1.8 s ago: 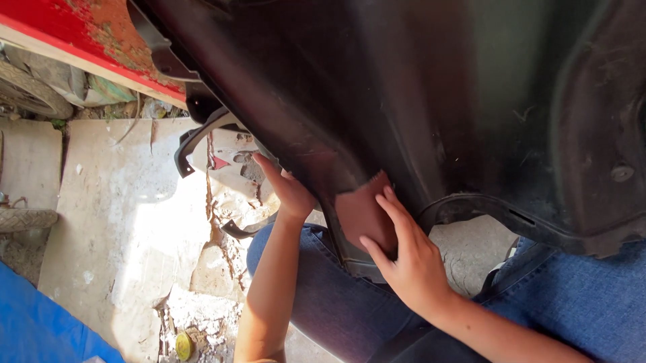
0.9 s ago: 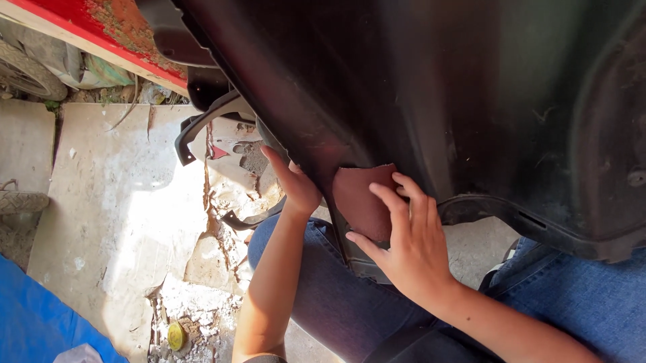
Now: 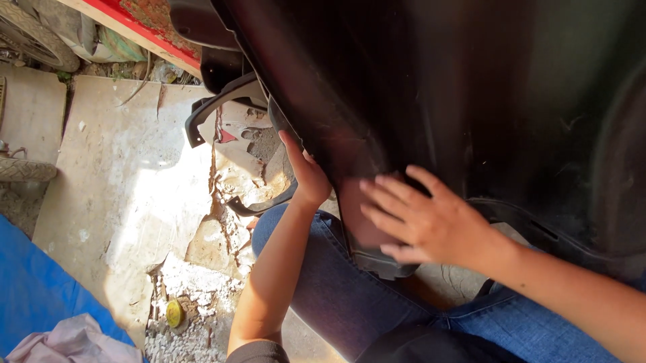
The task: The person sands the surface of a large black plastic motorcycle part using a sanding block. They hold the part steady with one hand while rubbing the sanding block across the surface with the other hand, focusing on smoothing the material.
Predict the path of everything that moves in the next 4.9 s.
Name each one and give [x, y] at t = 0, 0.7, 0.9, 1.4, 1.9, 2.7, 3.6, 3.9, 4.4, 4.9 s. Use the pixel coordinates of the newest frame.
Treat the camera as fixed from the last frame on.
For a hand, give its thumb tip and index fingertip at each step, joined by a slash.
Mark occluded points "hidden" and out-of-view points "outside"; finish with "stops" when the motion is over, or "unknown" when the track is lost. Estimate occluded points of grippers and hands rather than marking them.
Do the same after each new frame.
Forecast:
large black plastic motorcycle panel: [439, 86] [433, 92] [435, 90] [436, 87] [436, 87] [437, 78] [437, 73] [439, 77] [429, 77] [430, 80]
reddish-brown sanding pad: [370, 210] [366, 222] [368, 218] [369, 220] [375, 173] [383, 189] [393, 100] [430, 159] [451, 174] [435, 183]
left hand: [282, 136]/[323, 115] [275, 139]/[323, 117] [275, 139]/[323, 116] [274, 138]/[326, 117] [273, 138]/[325, 115] [275, 139]/[324, 114] [274, 139]/[322, 114] [274, 140]/[318, 113] [270, 139]/[309, 112] [270, 141]/[303, 113]
right hand: [385, 262]/[368, 217] [371, 252]/[357, 219] [372, 244]/[362, 211] [373, 251]/[362, 217] [380, 216]/[373, 182] [357, 243]/[385, 181] [379, 143]/[398, 91] [408, 184]/[428, 142] [426, 192]/[454, 154] [411, 208]/[438, 165]

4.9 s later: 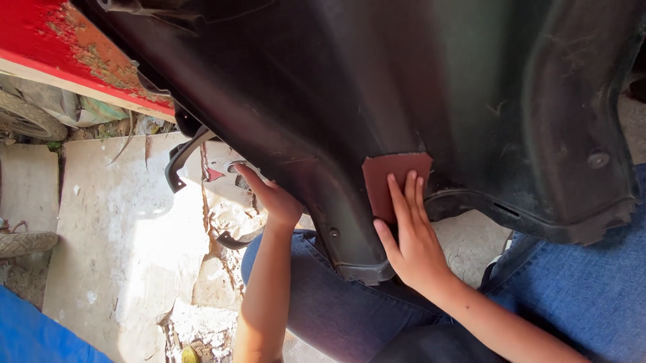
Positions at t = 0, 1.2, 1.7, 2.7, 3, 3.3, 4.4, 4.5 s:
reddish-brown sanding pad: [397, 187] [383, 194] [383, 198] [375, 195] [355, 209] [348, 211] [337, 171] [330, 183]
right hand: [378, 213]/[396, 168] [398, 227]/[392, 189] [384, 242]/[384, 204] [367, 245]/[381, 194] [360, 252]/[367, 200] [355, 245]/[361, 200] [342, 217]/[352, 164] [343, 222]/[349, 172]

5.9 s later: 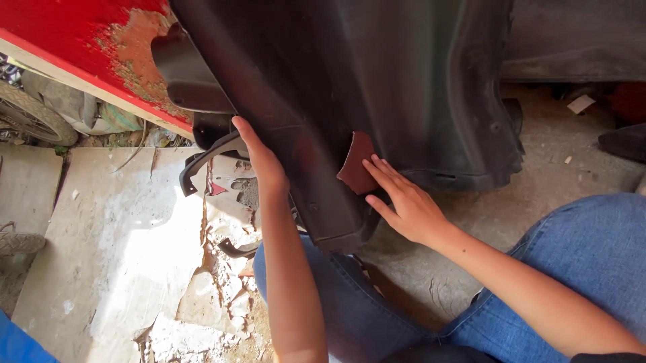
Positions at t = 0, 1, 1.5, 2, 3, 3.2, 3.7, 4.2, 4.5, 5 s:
large black plastic motorcycle panel: [353, 81] [342, 48] [287, 55] [267, 58] [279, 37] [275, 38] [261, 54] [258, 68] [259, 72] [257, 67]
reddish-brown sanding pad: [360, 163] [344, 178] [291, 183] [201, 195] [201, 195] [237, 161] [254, 134] [289, 133] [210, 111] [287, 132]
left hand: [236, 122]/[248, 108] [223, 124]/[246, 117] [182, 121]/[218, 111] [169, 118]/[194, 114] [194, 119]/[156, 102] [308, 153]/[289, 134] [300, 123]/[272, 106] [314, 135]/[302, 104] [255, 106]/[233, 84] [360, 142]/[329, 97]
right hand: [365, 202]/[365, 160] [387, 213]/[356, 167] [350, 209]/[322, 157] [353, 138]/[354, 90] [433, 71]/[423, 74] [433, 72]/[423, 74] [410, 96]/[412, 60] [405, 100]/[402, 63] stops

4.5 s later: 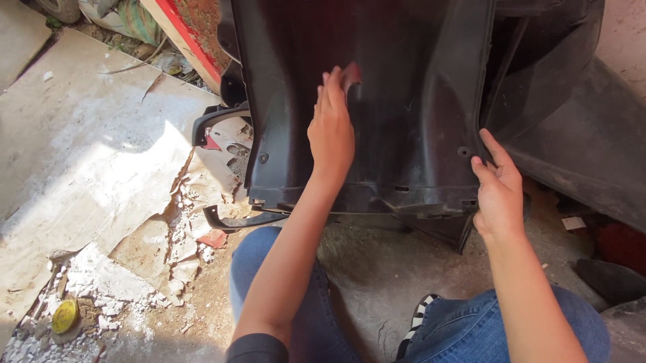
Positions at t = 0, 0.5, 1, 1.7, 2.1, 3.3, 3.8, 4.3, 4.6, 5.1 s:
large black plastic motorcycle panel: [363, 76] [360, 71] [358, 69] [356, 60] [352, 67] [353, 49] [352, 46] [348, 46] [347, 53] [345, 64]
reddish-brown sanding pad: [347, 85] [401, 136] [420, 124] [435, 134] [434, 146] [435, 98] [448, 81] [420, 138] [438, 76] [421, 95]
left hand: [347, 101]/[343, 73] [430, 175]/[419, 126] [438, 164]/[426, 115] [435, 184]/[446, 145] [432, 188]/[433, 163] [441, 124]/[433, 89] [455, 119]/[442, 73] [452, 173]/[426, 130] [454, 125]/[443, 77] [451, 144]/[432, 96]
right hand: [472, 159]/[481, 130] [472, 159]/[480, 131] [473, 158]/[479, 134] [469, 158]/[471, 136] [469, 154]/[470, 133] [455, 168]/[457, 148] [452, 170]/[460, 147] [445, 174]/[452, 151] stops

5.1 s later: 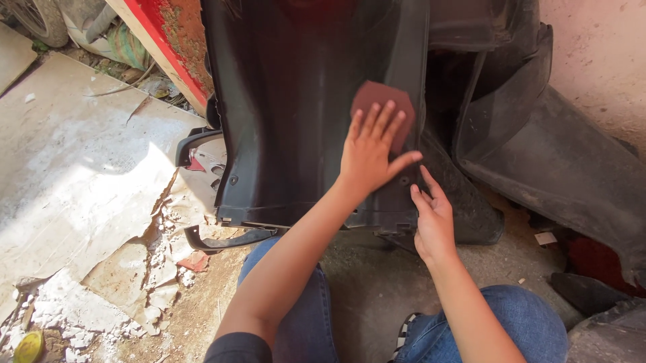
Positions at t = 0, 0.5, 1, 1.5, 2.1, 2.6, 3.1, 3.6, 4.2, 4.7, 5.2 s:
reddish-brown sanding pad: [383, 115] [383, 134] [377, 141] [359, 140] [374, 164] [393, 191] [396, 192] [386, 169] [354, 136] [379, 168] [361, 143]
left hand: [417, 159]/[399, 115] [416, 176]/[399, 136] [410, 183]/[400, 143] [389, 181]/[367, 135] [386, 188]/[371, 158] [397, 226]/[385, 180] [390, 215]/[387, 176] [385, 189]/[379, 154] [362, 156]/[348, 134] [387, 186]/[378, 155] [381, 168]/[349, 134]
right hand: [414, 188]/[419, 168] [421, 184]/[420, 166] [423, 182]/[418, 167] [425, 181]/[420, 165] [427, 181]/[423, 165] [427, 181]/[425, 165] [425, 181]/[423, 165] stops

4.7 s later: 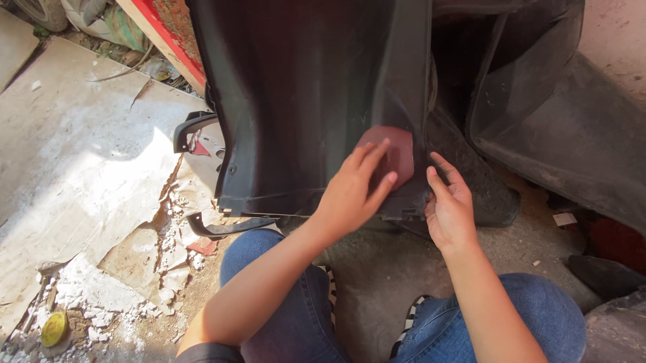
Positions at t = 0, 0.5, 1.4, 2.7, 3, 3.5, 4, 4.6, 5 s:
reddish-brown sanding pad: [386, 157] [366, 129] [371, 145] [382, 152] [387, 131] [387, 149] [387, 130] [388, 116] [385, 102]
left hand: [394, 177]/[384, 143] [388, 156]/[354, 119] [397, 156]/[362, 144] [388, 160]/[384, 130] [392, 145]/[387, 111] [396, 161]/[397, 130] [392, 150]/[403, 122] [401, 142]/[405, 115] [392, 131]/[410, 98]

